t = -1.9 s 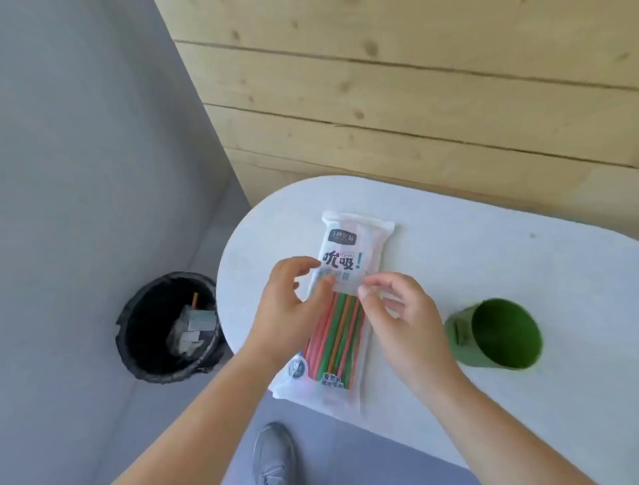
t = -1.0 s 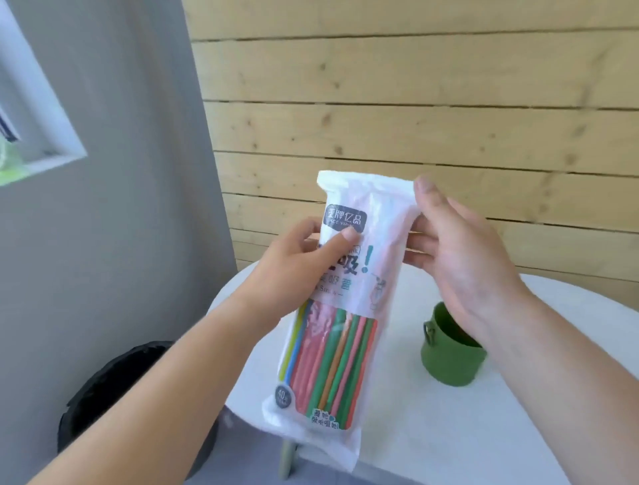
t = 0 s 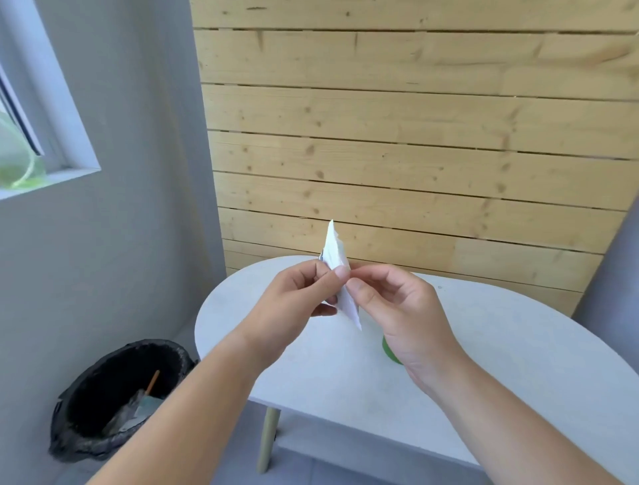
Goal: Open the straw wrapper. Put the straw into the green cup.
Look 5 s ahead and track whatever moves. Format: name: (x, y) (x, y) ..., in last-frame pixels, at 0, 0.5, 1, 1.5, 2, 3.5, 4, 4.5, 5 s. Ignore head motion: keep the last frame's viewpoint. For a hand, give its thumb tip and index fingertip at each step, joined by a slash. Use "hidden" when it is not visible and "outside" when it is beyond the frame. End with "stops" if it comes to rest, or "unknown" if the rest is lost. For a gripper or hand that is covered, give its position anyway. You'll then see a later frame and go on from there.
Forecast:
plastic straw package: (337, 265) (327, 265) (331, 264) (336, 271) (343, 275) (311, 238) (280, 251) (269, 261) (265, 268)
bunch of colored straws with a blue one: hidden hidden hidden hidden hidden (422, 307) (400, 272) (393, 267) (392, 266)
left hand: (346, 269)/(337, 293) (345, 277)/(346, 297) (348, 280)/(345, 297) (341, 283)/(340, 301) (338, 264)/(338, 301) (382, 258)/(379, 252) (348, 250)/(346, 246) (337, 254)/(335, 251) (324, 254)/(327, 256)
right hand: (352, 280)/(347, 278) (350, 283)/(348, 286) (352, 282)/(352, 294) (366, 276)/(367, 278) (394, 261)/(374, 262) (410, 281)/(391, 280) (415, 265)/(407, 284) (421, 262)/(416, 272) (434, 254)/(430, 265)

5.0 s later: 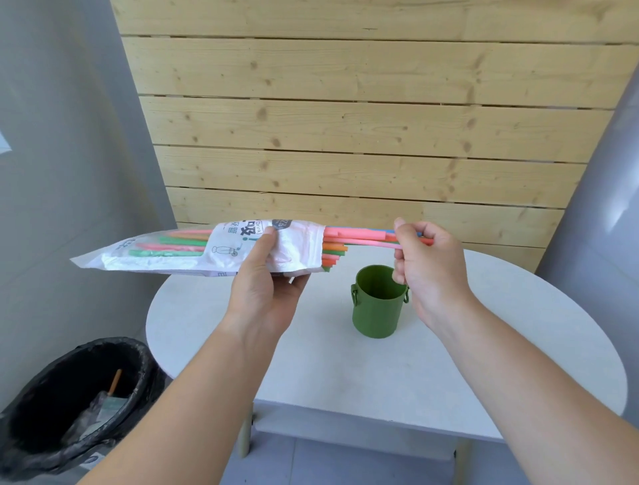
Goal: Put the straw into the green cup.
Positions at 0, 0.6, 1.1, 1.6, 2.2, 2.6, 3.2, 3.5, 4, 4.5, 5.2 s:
plastic straw package: (208, 250) (194, 256) (200, 257) (204, 257) (211, 259) (202, 255) (203, 255) (203, 257) (175, 260) (189, 260) (207, 257)
bunch of colored straws with a blue one: (354, 236) (397, 222) (435, 230) (456, 237) (464, 243) (434, 243) (425, 252) (434, 244) stops
thick pink straw: (334, 232) (358, 221) (366, 227) (373, 238) (380, 250) (371, 250) (369, 249) (359, 245) (335, 227) (381, 195) (377, 219)
left hand: (278, 228)/(285, 231) (258, 231)/(268, 230) (263, 233)/(274, 234) (267, 235)/(277, 233) (274, 239)/(283, 237) (266, 236)/(280, 234) (267, 235)/(279, 234) (266, 236)/(278, 234) (240, 231)/(250, 228) (252, 234)/(268, 231) (269, 235)/(282, 234)
right hand: (398, 219)/(394, 232) (464, 199)/(465, 215) (496, 202)/(497, 218) (519, 196)/(521, 213) (509, 194)/(507, 209) (453, 190)/(467, 206) (436, 193)/(462, 182) (359, 231)/(363, 219) (337, 234)/(337, 229) (371, 204)/(376, 197) (399, 210)/(412, 191)

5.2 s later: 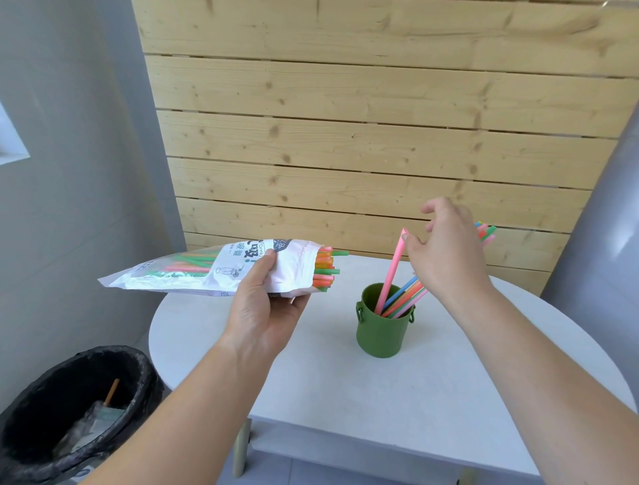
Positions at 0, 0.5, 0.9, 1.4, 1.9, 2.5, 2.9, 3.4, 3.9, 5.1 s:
plastic straw package: (216, 269) (218, 234) (216, 250) (215, 265) (219, 266) (218, 273) (213, 274) (204, 278) (205, 277) (226, 275)
bunch of mostly orange straws: hidden (355, 275) (350, 270) (349, 263) (351, 260) (367, 252) (378, 250) (396, 240) (427, 241) (476, 252)
thick green straw: hidden hidden hidden hidden hidden (341, 249) (348, 249) (361, 239) (375, 244) (397, 303)
left hand: (279, 250)/(291, 249) (301, 243)/(295, 234) (297, 245)/(295, 242) (293, 249)/(291, 248) (293, 249)/(295, 250) (287, 252)/(295, 254) (284, 255)/(291, 254) (275, 255)/(280, 255) (273, 256)/(277, 255) (292, 261)/(298, 263)
right hand: (407, 229)/(420, 211) (359, 241)/(350, 268) (350, 247)/(350, 269) (359, 239)/(362, 259) (368, 240)/(373, 247) (391, 224)/(393, 245) (413, 221)/(416, 241) (450, 207)/(456, 226) (482, 208)/(486, 228) (521, 207)/(531, 221)

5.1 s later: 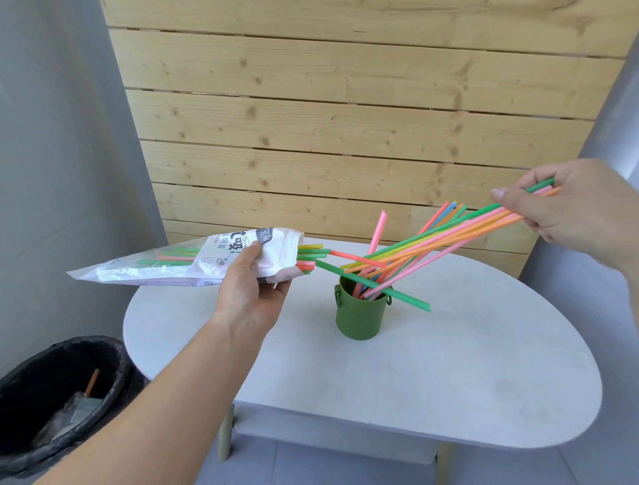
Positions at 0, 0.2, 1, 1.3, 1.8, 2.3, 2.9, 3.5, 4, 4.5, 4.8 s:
bunch of mostly orange straws: (449, 232) (440, 237) (456, 215) (465, 213) (430, 229) (422, 210) (421, 199) (415, 216) (421, 221) (411, 229) (421, 224)
right hand: (492, 185)/(503, 199) (472, 192)/(487, 204) (525, 155)/(537, 170) (531, 151)/(544, 168) (468, 178)/(482, 188) (458, 148)/(471, 160) (445, 145)/(474, 153) (443, 162)/(461, 171) (453, 167)/(472, 176) (434, 185)/(459, 193) (442, 177)/(469, 188)

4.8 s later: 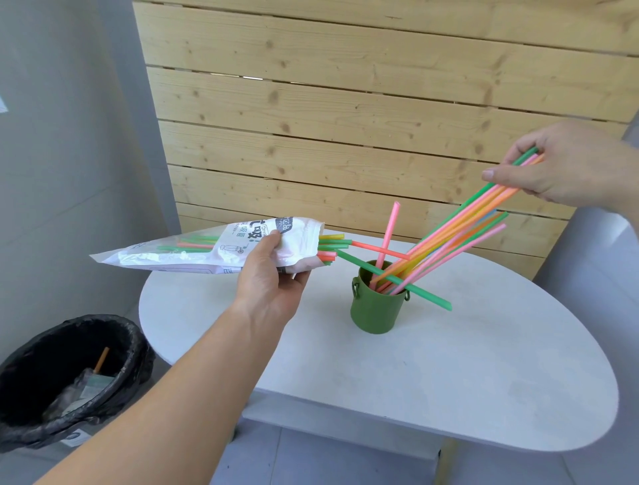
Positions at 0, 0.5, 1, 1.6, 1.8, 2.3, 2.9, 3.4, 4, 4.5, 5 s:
plastic straw package: (217, 248) (208, 247) (190, 249) (143, 252) (139, 252) (163, 250) (186, 248) (185, 241) (188, 231) (189, 234) (174, 237)
bunch of mostly orange straws: (457, 220) (428, 238) stops
thick green straw: (393, 279) (393, 279) (393, 279) (351, 262) (345, 255) (399, 220) (392, 247) stops
bunch of yellow, pink, green and red straws: hidden hidden hidden hidden hidden hidden hidden (327, 229) (331, 231) (335, 233) (370, 212)
left hand: (287, 234)/(292, 236) (279, 233)/(284, 234) (264, 233)/(267, 234) (219, 229)/(229, 230) (217, 229)/(228, 230) (240, 230)/(248, 230) (261, 232)/(266, 233) (260, 223)/(269, 221) (270, 218)/(272, 214) (273, 222)/(275, 220) (253, 219)/(261, 223)
right hand: (475, 173)/(503, 186) (429, 187)/(455, 200) (429, 178)/(446, 160) (343, 263)/(356, 246) (344, 259)/(349, 247) (406, 196)/(424, 156) (395, 216)/(415, 230) (355, 209)/(357, 216) (338, 229)/(344, 225) (345, 224)/(352, 224) (411, 200)/(414, 199)

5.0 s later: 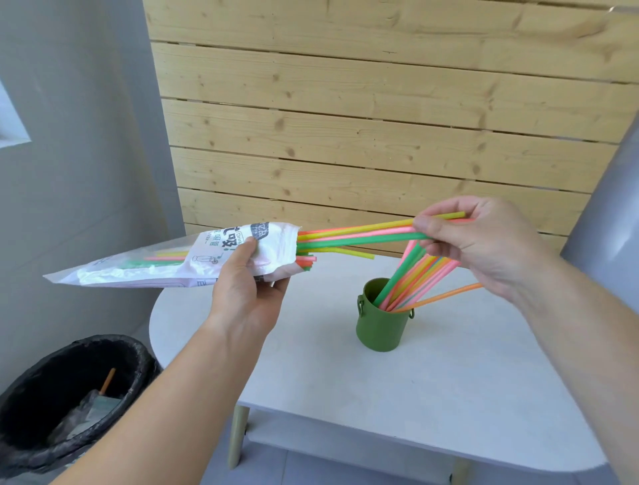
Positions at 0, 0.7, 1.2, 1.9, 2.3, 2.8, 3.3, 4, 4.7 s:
plastic straw package: (188, 259) (199, 266) (201, 266) (205, 264) (206, 263) (206, 262) (209, 263) (217, 243) (214, 247)
bunch of yellow, pink, green and red straws: (374, 234) (500, 224) (471, 246) (454, 241) (475, 239) (435, 250) (423, 256) stops
bunch of yellow, orange and green straws: hidden hidden hidden hidden hidden hidden (332, 262) (349, 261) (355, 253)
left hand: (263, 240)/(270, 244) (270, 251)/(273, 251) (275, 251)/(278, 253) (278, 251)/(282, 253) (279, 251)/(283, 255) (278, 250)/(285, 253) (283, 248)/(289, 252) (297, 238)/(298, 233) (290, 236)/(296, 237)
right hand: (413, 222)/(416, 221) (544, 193)/(531, 187) (491, 224)/(489, 209) (474, 216)/(479, 209) (503, 214)/(500, 197) (438, 229)/(446, 211) (434, 177)/(451, 157) (346, 249)/(345, 251) (374, 252)/(377, 248)

